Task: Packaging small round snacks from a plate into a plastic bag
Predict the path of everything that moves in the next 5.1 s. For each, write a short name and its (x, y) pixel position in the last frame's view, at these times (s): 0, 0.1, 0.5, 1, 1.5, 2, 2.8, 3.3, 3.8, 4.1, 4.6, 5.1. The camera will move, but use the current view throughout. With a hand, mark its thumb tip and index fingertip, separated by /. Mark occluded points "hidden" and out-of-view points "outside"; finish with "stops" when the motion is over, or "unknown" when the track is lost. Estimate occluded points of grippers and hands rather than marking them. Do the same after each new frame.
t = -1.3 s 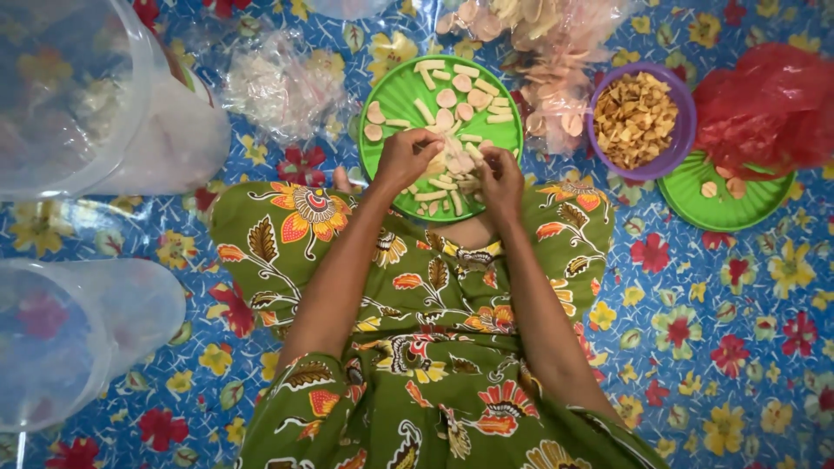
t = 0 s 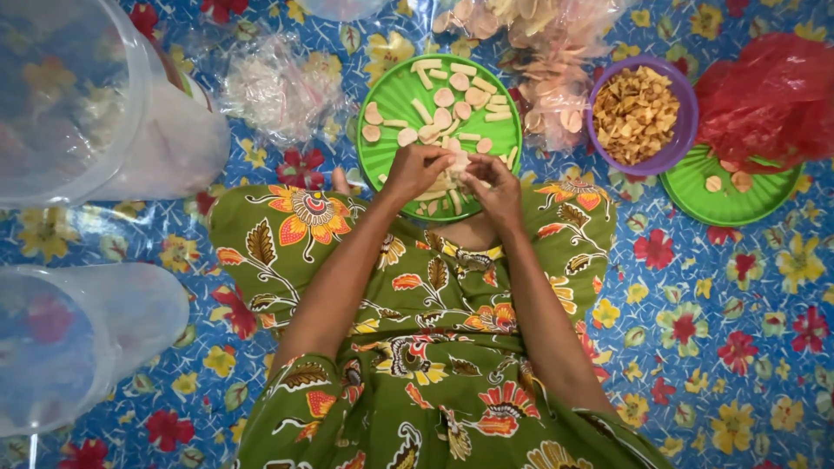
left hand: (454, 160)/(456, 153) (454, 159)/(456, 154) (439, 174)/(454, 140) (451, 176)/(453, 152) (453, 163)/(451, 156) (453, 173)/(452, 165) (451, 168)/(448, 164) (449, 159)/(444, 164) (451, 155)/(444, 163) (450, 150)/(442, 159) (450, 150)/(443, 160) (436, 145)/(439, 153)
right hand: (458, 178)/(467, 156) (453, 182)/(466, 153) (465, 166)/(475, 149) (461, 165)/(469, 151) (458, 179)/(466, 161) (461, 182)/(467, 170) (458, 178)/(461, 177) (456, 172)/(459, 174) (457, 167)/(460, 171) (458, 164)/(464, 174) (456, 167)/(460, 180) (460, 174)/(460, 180)

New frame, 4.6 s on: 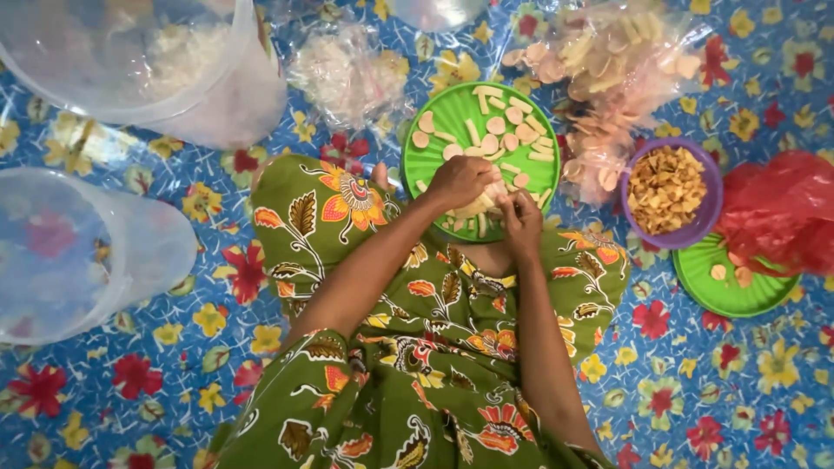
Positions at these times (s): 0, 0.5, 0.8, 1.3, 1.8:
small clear plastic bag of snacks: (485, 198) (484, 192) (489, 193) (511, 128) (587, 77)
left hand: (498, 177)/(487, 185) (482, 169)/(481, 177) (456, 130)/(463, 129) (447, 121)/(455, 115) (456, 116)/(464, 114)
right hand: (497, 195)/(497, 207) (500, 202)/(497, 208) (513, 199)/(509, 201) (539, 132)/(538, 140) (565, 102)/(567, 92)

